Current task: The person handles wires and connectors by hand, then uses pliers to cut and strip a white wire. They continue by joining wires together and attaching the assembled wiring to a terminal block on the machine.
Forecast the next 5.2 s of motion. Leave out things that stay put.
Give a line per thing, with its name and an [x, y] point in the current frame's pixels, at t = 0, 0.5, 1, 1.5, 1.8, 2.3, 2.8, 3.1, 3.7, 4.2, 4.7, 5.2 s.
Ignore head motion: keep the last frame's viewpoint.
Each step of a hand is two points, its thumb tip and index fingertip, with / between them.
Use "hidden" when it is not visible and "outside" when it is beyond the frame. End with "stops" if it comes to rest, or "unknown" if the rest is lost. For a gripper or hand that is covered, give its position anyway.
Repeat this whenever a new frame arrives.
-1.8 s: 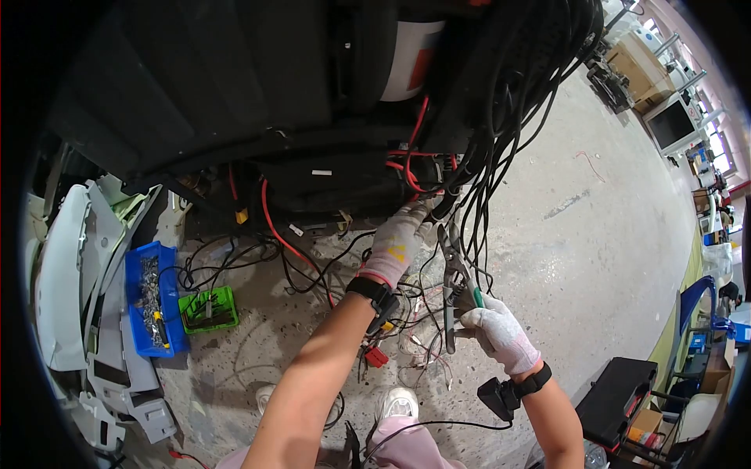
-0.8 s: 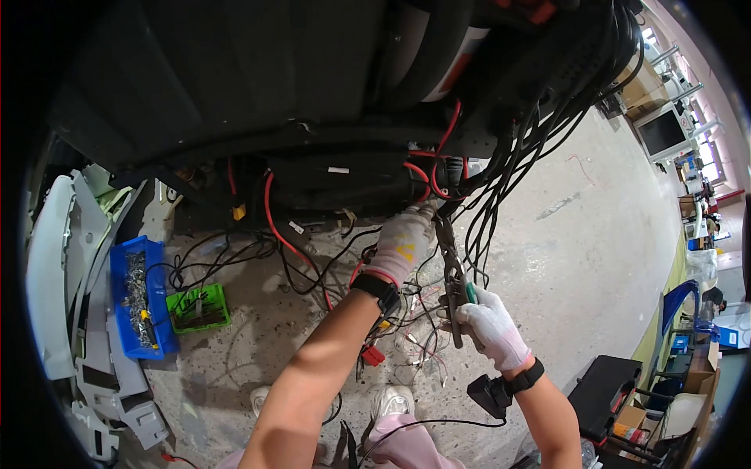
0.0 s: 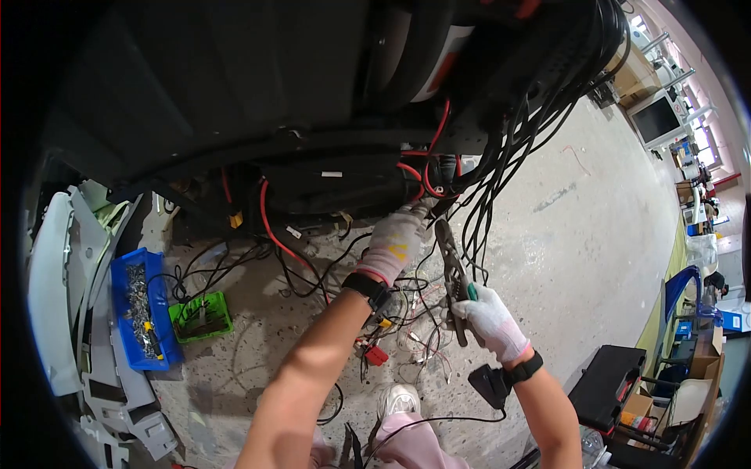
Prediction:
green-handled cutting pliers: [454, 277] [490, 275] [505, 266] [493, 253] [484, 246] [475, 246] [490, 349] [488, 358] [506, 359] [521, 402] stops
bundle of long black wires: [495, 174] [495, 174] [495, 174] [495, 174] [495, 174] [495, 174] [495, 174] [495, 174] [495, 174] [495, 174] [498, 181] [504, 187]
left hand: [421, 221]/[427, 201] [449, 209]/[446, 190] [453, 208]/[440, 194] [452, 208]/[442, 192] [435, 213]/[435, 206] [439, 205]/[428, 200] [446, 204]/[437, 198] [431, 208]/[421, 205] [430, 225]/[421, 209] [404, 231]/[407, 232] [414, 330]/[422, 325] [414, 318]/[405, 308]
right hand: [454, 303]/[450, 302] [490, 304]/[484, 297] [510, 288]/[509, 284] [506, 284]/[510, 281] [504, 277]/[509, 275] [483, 270]/[496, 280] [471, 361]/[481, 350] [472, 373]/[492, 363] [494, 367]/[508, 359] [451, 232]/[439, 216] [441, 202]/[450, 180] [477, 219]/[485, 203]

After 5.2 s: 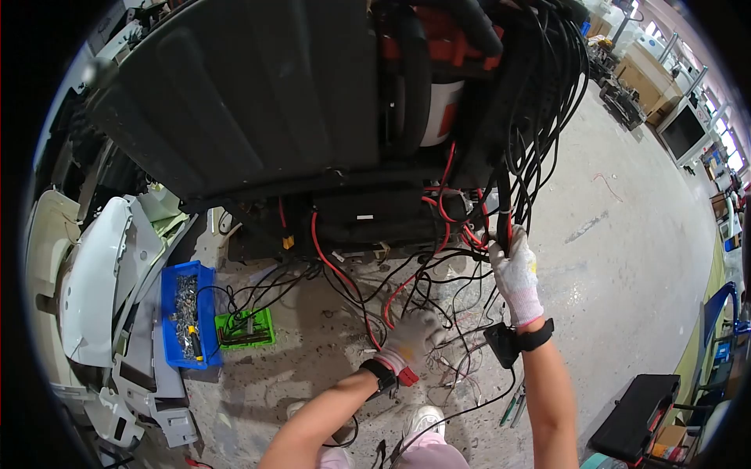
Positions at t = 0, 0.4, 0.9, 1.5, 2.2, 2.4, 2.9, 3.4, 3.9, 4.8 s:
green-handled cutting pliers: [515, 407] [515, 407] [515, 407] [515, 407] [515, 407] [515, 407] [515, 407] [515, 407] [515, 407] [529, 386]
red and black power cable with red plug: [387, 314] [419, 288] [400, 301] [415, 289] [419, 328] [339, 330] [328, 312] [357, 330] [326, 317] [361, 284]
bundle of long black wires: [514, 213] [528, 198] [512, 222] [511, 224] [508, 227] [506, 227] [511, 209] stops
looped red wires with white terminal block: [474, 237] [487, 228] [480, 238] stops
left hand: [442, 339]/[435, 329] [427, 284]/[413, 261] [402, 307]/[400, 303] [430, 281]/[412, 273] [418, 339]/[419, 330] [341, 339]/[344, 338] [327, 317]/[318, 312] [360, 339]/[353, 346] [307, 348]/[300, 342] [314, 320]/[311, 294]
right hand: [496, 245]/[503, 230] [516, 222]/[521, 210] [494, 247]/[493, 238] [489, 252]/[498, 240] [488, 252]/[496, 241] [485, 254]/[494, 243] [404, 367]/[410, 350] [341, 405]/[347, 400] [471, 278]/[491, 267] [512, 397]/[539, 385]

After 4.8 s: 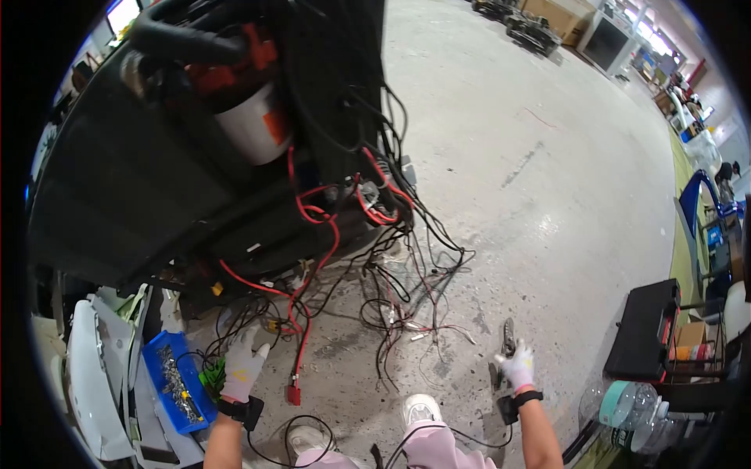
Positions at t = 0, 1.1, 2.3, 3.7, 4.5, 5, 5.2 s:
green-handled cutting pliers: [508, 345] [461, 246] [428, 232] [380, 214] [442, 247] [508, 348] [506, 348]
looped red wires with white terminal block: [385, 216] [398, 209] [391, 208] [390, 199] [397, 210] [389, 212] [389, 212]
left hand: [267, 351]/[256, 328] [383, 202]/[379, 193] [383, 206]/[372, 195] [375, 212]/[371, 198] [381, 206]/[369, 190] [361, 265]/[358, 257] [358, 376]/[348, 370]
right hand: [497, 359]/[522, 339] [505, 286]/[480, 261] [472, 280]/[455, 253] [461, 250]/[455, 243] [468, 284]/[464, 263] [496, 370]/[518, 353] [497, 368]/[521, 349]

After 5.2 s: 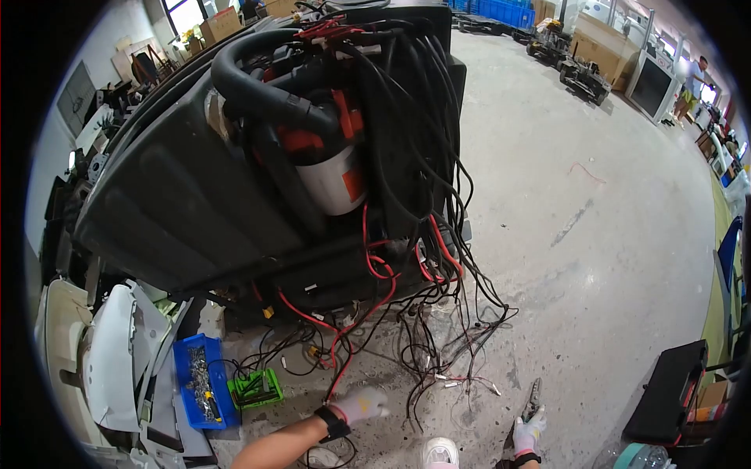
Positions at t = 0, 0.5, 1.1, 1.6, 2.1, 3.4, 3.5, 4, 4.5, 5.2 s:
bundle of long black wires: [452, 229] [452, 229] [442, 236] [451, 235] [446, 261] [464, 263] stops
single black cable: hidden hidden hidden hidden [408, 316] [384, 396] [402, 412] [474, 428] [540, 406] [639, 419]
looped red wires with white terminal block: [449, 269] [449, 269] [449, 269] [429, 269] [429, 284] [437, 273] stops
left hand: [388, 413]/[380, 405] [369, 414]/[363, 408] [402, 290]/[397, 261] [362, 287]/[358, 267] [413, 330]/[399, 314] [358, 441]/[352, 433] [384, 453]/[379, 436] [387, 444]/[389, 434] [282, 382]/[285, 372] [602, 388]/[584, 390]
right hand: [520, 422]/[546, 406] [494, 346]/[522, 317] [424, 261]/[433, 248] [443, 268]/[448, 250] [430, 293]/[441, 275] [469, 385]/[465, 374] [432, 411]/[427, 389] [492, 400]/[488, 387] [611, 353]/[608, 336] [672, 447]/[664, 419]

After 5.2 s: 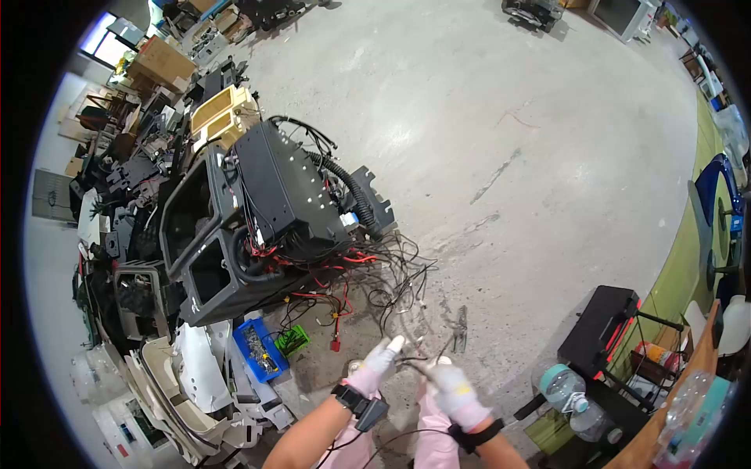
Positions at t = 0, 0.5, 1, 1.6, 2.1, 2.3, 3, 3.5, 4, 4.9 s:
bundle of long black wires: [387, 260] [387, 260] [387, 260] [353, 286] [334, 302] [326, 305] [341, 278] [361, 287] [352, 285] [352, 285]
single black cable: [417, 359] [401, 348] [376, 300] hidden hidden hidden hidden hidden hidden hidden
looped red wires with white terminal block: [361, 258] [361, 258] [361, 258] [361, 258] [361, 258] [361, 258] [352, 254] [363, 260] [383, 257] [378, 249]
left hand: [396, 340]/[402, 338] [384, 316]/[395, 316] [392, 306]/[381, 314] [346, 258]/[345, 262] [356, 307]/[351, 311] [341, 306]/[329, 318] [357, 259]/[350, 261] [369, 262]/[375, 260] [374, 260]/[370, 259] [459, 317]/[455, 318]
right hand: [432, 381]/[422, 365] [557, 336]/[554, 315] [517, 146]/[504, 137] [428, 131]/[412, 134] [374, 225]/[365, 229] [366, 257]/[353, 255] [357, 224]/[351, 224] [375, 232]/[371, 234] [376, 241]/[373, 244] [387, 235]/[385, 238]

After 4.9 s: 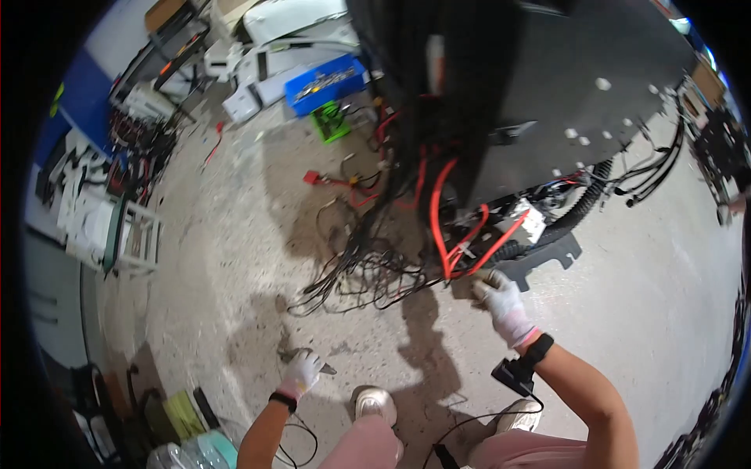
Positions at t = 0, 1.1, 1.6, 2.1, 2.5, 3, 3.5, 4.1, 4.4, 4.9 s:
green-handled cutting pliers: [307, 362] [495, 317] [495, 308] [506, 320] [490, 317] [492, 357] [489, 352] stops
looped red wires with white terminal block: [451, 264] [428, 254] [433, 264] [429, 268] [411, 262] [435, 278] [469, 298] [504, 295] [461, 279] [468, 277]
left hand: [319, 370]/[320, 364] [440, 254]/[439, 244] [449, 254]/[447, 255] [443, 263]/[443, 260] [441, 258]/[441, 254] [452, 280]/[451, 273] [473, 316]/[467, 304] [456, 271]/[448, 265] [447, 265]/[444, 262] [457, 278]/[456, 273]
right hand: [474, 286]/[470, 279] [492, 352]/[482, 345] [496, 329]/[487, 330] [493, 311]/[489, 319] [480, 318]/[480, 327] [502, 371]/[506, 352] [479, 285]/[471, 277] [517, 296]/[512, 309] [496, 322]/[490, 338] [473, 280]/[478, 264]

